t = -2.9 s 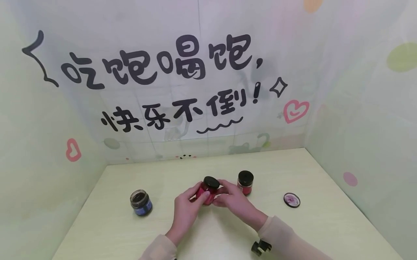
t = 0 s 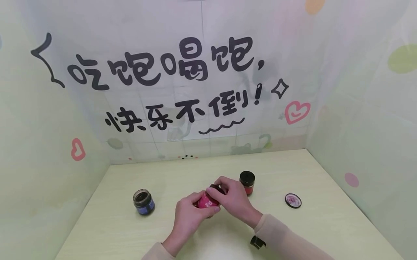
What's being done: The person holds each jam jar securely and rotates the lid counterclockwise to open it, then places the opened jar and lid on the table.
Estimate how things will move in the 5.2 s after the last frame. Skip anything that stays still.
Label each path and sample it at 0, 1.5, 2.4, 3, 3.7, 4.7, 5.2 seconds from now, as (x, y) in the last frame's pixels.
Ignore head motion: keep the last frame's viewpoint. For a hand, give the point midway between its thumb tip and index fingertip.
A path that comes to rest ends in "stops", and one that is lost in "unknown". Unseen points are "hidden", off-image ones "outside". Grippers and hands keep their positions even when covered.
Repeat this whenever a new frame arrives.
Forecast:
pink-labeled jam jar: (208, 201) (207, 201) (207, 205) (206, 205) (203, 205) (203, 207) (206, 210)
black jar lid with white inside: (217, 190) (216, 189) (218, 192) (215, 193) (212, 195) (211, 196) (215, 199)
left hand: (209, 199) (209, 199) (208, 205) (206, 205) (204, 205) (203, 206) (204, 210)

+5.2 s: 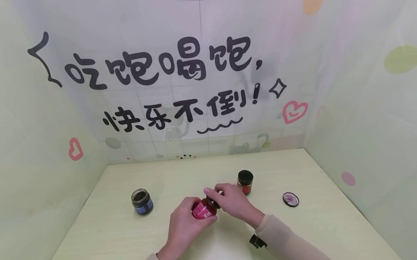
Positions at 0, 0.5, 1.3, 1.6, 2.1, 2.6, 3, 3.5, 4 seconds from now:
black jar lid with white inside: (214, 199) (213, 199) (211, 200) (211, 201) (210, 200) (213, 204) stops
right hand: (203, 196) (202, 197) (201, 198) (199, 198) (199, 198) (200, 197) (204, 203) (202, 204) (200, 204)

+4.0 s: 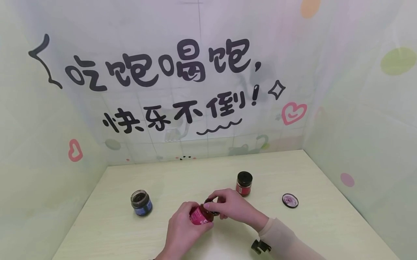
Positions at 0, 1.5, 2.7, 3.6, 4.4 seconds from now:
pink-labeled jam jar: (201, 215) (193, 213) (184, 211) (178, 210) (172, 207)
black jar lid with white inside: (212, 207) (226, 210) (242, 213) (259, 212) (267, 210)
left hand: (200, 215) (192, 215) (183, 213) (175, 210) (170, 207)
right hand: (200, 205) (216, 210) (236, 213) (254, 215) (261, 213)

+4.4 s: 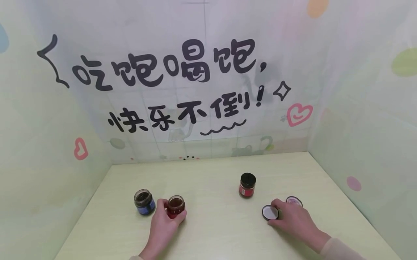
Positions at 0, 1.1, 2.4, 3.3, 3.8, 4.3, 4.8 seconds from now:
left hand: (173, 207) (172, 207) (181, 188) (211, 179) (223, 175) (233, 177) (238, 180)
right hand: (264, 215) (264, 215) (259, 194) (253, 177) (249, 178) (245, 181) (244, 184)

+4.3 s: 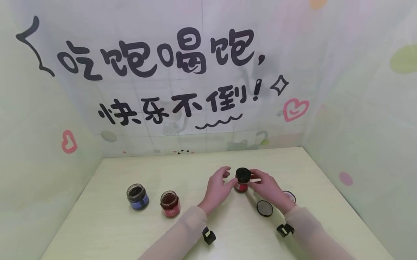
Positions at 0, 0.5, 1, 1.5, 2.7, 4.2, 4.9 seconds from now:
red-labeled jam jar: (242, 183) (242, 184) (241, 184) (241, 184) (233, 189) (218, 204) (218, 209)
black jar lid: (243, 173) (243, 174) (243, 174) (243, 175) (237, 176) (223, 189) (221, 193)
left hand: (228, 173) (233, 175) (235, 179) (234, 181) (228, 180) (215, 198) (213, 206)
right hand: (240, 176) (239, 180) (238, 182) (237, 183) (231, 187) (219, 202) (221, 206)

